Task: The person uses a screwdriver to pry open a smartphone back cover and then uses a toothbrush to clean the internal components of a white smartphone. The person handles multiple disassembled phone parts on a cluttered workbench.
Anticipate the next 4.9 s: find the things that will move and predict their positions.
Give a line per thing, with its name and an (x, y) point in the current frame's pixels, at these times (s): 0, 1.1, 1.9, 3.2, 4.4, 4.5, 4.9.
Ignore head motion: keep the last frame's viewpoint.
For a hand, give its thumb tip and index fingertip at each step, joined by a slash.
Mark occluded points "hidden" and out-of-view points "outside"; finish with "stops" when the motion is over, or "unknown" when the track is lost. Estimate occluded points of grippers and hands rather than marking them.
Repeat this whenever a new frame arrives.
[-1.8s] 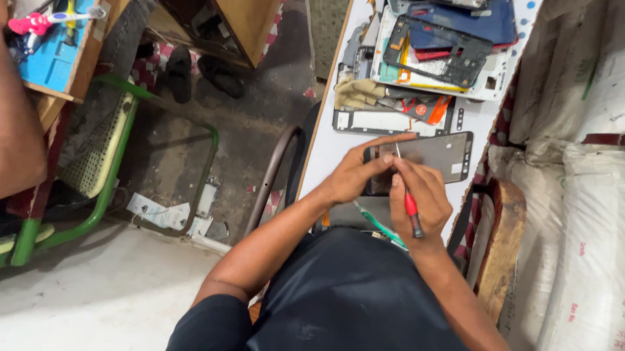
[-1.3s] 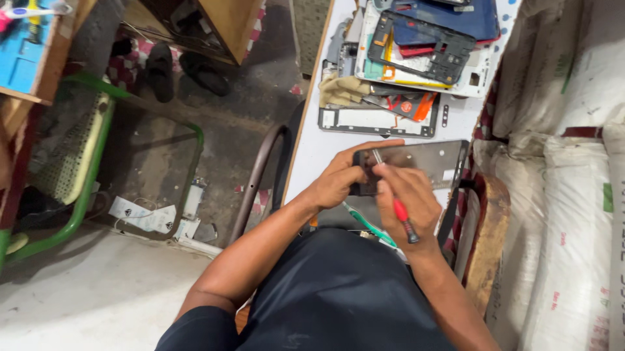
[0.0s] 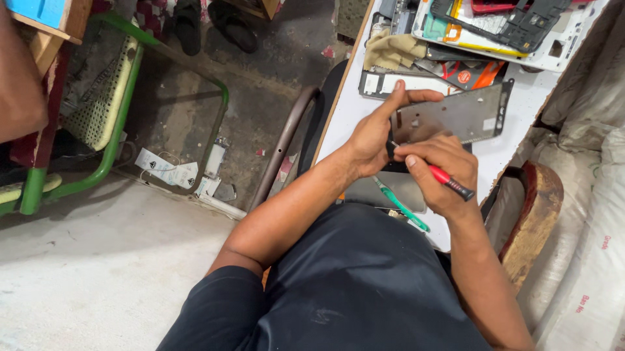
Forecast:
gray metal phone frame with black rim: (450, 120) (426, 113) (428, 116) (420, 152) (432, 138) stops
red and black screwdriver: (436, 173) (477, 172) (480, 162) (445, 188) (432, 184) (468, 177) (478, 175)
left hand: (398, 82)/(440, 98) (377, 83)/(419, 98) (362, 82)/(411, 99) (403, 136)/(416, 123) (408, 128)/(424, 112) stops
right hand: (409, 157)/(401, 150) (460, 143)/(448, 144) (468, 146)/(464, 142) (433, 161)/(433, 150) (424, 152)/(420, 146) (459, 140)/(451, 131) (461, 141)/(456, 133)

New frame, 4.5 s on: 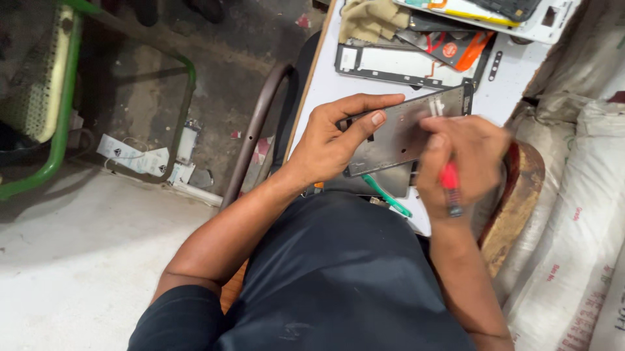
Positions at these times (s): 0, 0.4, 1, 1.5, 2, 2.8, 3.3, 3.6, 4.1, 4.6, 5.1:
gray metal phone frame with black rim: (406, 130) (409, 131) (411, 136) (411, 135) (424, 128) (402, 108) (397, 94) (402, 89) (392, 104) (391, 101) (400, 122)
red and black screwdriver: (447, 171) (457, 168) (458, 173) (458, 172) (470, 164) (399, 183) (406, 194) (410, 190) (427, 177) (433, 179) (474, 151)
left hand: (381, 120)/(400, 100) (384, 120)/(401, 101) (380, 107)/(405, 104) (381, 108)/(405, 102) (390, 101)/(417, 92) (330, 61)/(412, 94) (361, 74)/(404, 74) (381, 98)/(407, 78) (377, 104)/(400, 90) (374, 103)/(397, 86) (359, 116)/(387, 102)
right hand: (436, 129)/(428, 120) (439, 131)/(433, 122) (451, 134)/(447, 122) (450, 132)/(443, 121) (468, 123)/(463, 112) (369, 157)/(360, 155) (381, 169)/(373, 167) (389, 162)/(383, 158) (406, 146)/(399, 144) (416, 145)/(408, 146) (459, 124)/(458, 118)

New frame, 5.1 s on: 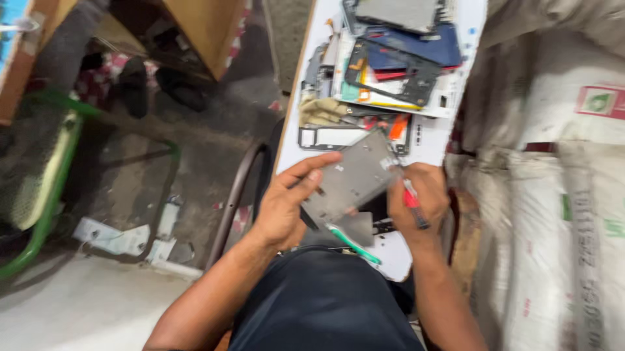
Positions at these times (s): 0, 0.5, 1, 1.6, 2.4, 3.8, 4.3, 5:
gray metal phone frame with black rim: (350, 178) (363, 185) (351, 220) (351, 217) (352, 216) (347, 217) stops
red and black screwdriver: (409, 197) (442, 197) (404, 231) (392, 236) (373, 239) (398, 243) (391, 241) (394, 234)
left hand: (317, 176)/(337, 165) (324, 209)/(347, 164) (333, 170)/(370, 170) (322, 166)/(372, 171) (325, 169)/(380, 174) (317, 187)/(372, 181) (314, 186)/(367, 180) (319, 186)/(366, 184)
right hand: (395, 177)/(393, 173) (418, 179)/(410, 170) (387, 208)/(389, 190) (380, 214)/(381, 198) (359, 217)/(359, 203) (386, 219)/(384, 206) (381, 214)/(375, 203) (382, 210)/(378, 204)

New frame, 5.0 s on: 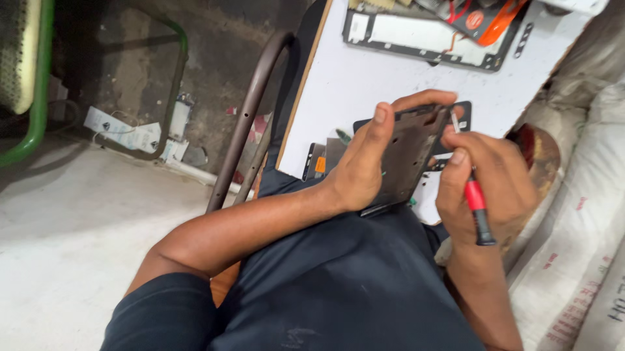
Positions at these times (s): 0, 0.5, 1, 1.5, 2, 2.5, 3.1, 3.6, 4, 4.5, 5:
gray metal phone frame with black rim: (405, 157) (406, 158) (405, 157) (410, 155) (407, 155) (400, 150) (401, 153) (385, 142) (401, 132) (397, 133) (400, 137)
red and black screwdriver: (472, 189) (465, 204) (466, 195) (471, 176) (465, 198) (442, 212) (440, 232) (449, 244) (449, 252) (457, 251) (441, 250)
left hand: (380, 109)/(446, 111) (377, 107)/(444, 109) (379, 113)/(443, 112) (385, 111)/(446, 114) (373, 106)/(440, 109) (373, 103)/(434, 105) (372, 97)/(430, 100) (332, 85)/(399, 77) (328, 74)/(408, 78) (319, 68)/(421, 53) (324, 72)/(426, 52)
right hand: (463, 154)/(457, 143) (456, 165)/(451, 153) (461, 159)/(454, 146) (467, 149)/(460, 136) (459, 162)/(455, 149) (435, 177)/(430, 167) (426, 197)/(419, 191) (423, 215)/(414, 208) (421, 224)/(408, 220) (426, 230)/(412, 228) (409, 230)/(398, 226)

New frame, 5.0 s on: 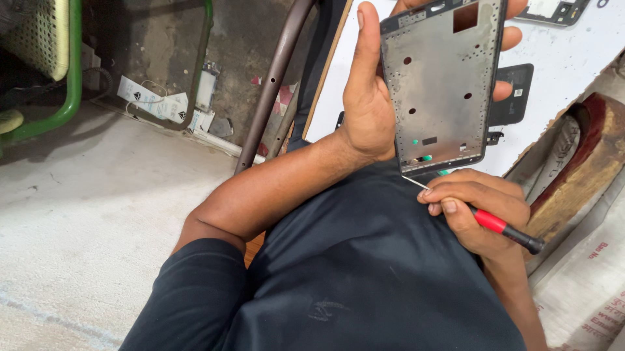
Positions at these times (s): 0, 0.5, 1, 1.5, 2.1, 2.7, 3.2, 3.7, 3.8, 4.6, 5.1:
gray metal phone frame with black rim: (440, 86) (451, 100) (462, 116) (461, 113) (457, 115) (454, 114) (458, 120) (458, 116) (457, 114) (447, 123) (399, 82)
red and black screwdriver: (480, 216) (473, 214) (488, 199) (482, 188) (479, 186) (489, 173) (497, 166) (507, 170) (508, 169) (505, 160) (546, 167)
left hand: (356, 11)/outside (381, 25)/(475, 31) (406, 44)/(484, 70) (405, 52)/(484, 77) (400, 51)/(483, 72) (417, 55)/(499, 73) (426, 53)/(485, 70) (407, 50)/(484, 77) (410, 51)/(486, 76) (399, 60)/(498, 45) (321, 24)/outside
right hand: (443, 194)/(431, 191) (428, 185)/(421, 182) (443, 160)/(435, 157) (446, 143)/(436, 133) (443, 145)/(430, 137) (467, 132)/(460, 112) (467, 124)/(453, 108) (460, 136)/(442, 130) (461, 130)/(440, 121) (494, 111)/(479, 93) (530, 124)/(512, 109)

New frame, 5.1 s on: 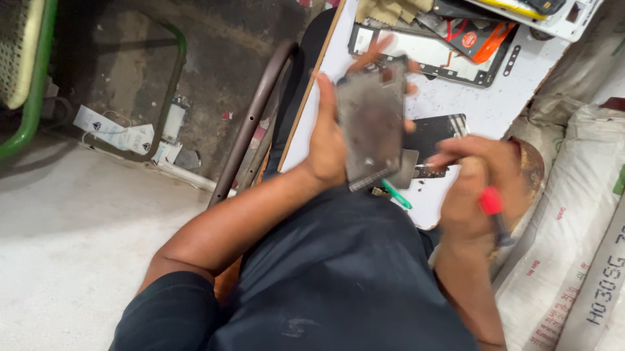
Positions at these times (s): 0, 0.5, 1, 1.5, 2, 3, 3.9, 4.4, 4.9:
gray metal phone frame with black rim: (372, 123) (338, 118) (349, 110) (409, 131) (417, 120) (363, 73) (449, 7) outside outside
red and black screwdriver: (486, 195) (427, 120) (411, 156) stops
green and white toothbrush: (391, 190) (391, 190) (411, 180) (394, 133) (418, 123) (380, 189) (500, 175) (591, 165) (587, 149)
left hand: (310, 72)/(385, 49) (283, 64)/(357, 48) (291, 52)/(364, 34) (354, 78)/(449, 64) (350, 57)/(460, 30) (237, 7)/outside outside outside outside
right hand: (472, 161)/(459, 149) (428, 149)/(453, 138) (411, 179)/(414, 173) (419, 153)/(418, 135) (431, 145)/(429, 125) (412, 190)/(393, 180) (511, 179)/(464, 158) (577, 152)/(522, 131) (574, 133)/(533, 124)

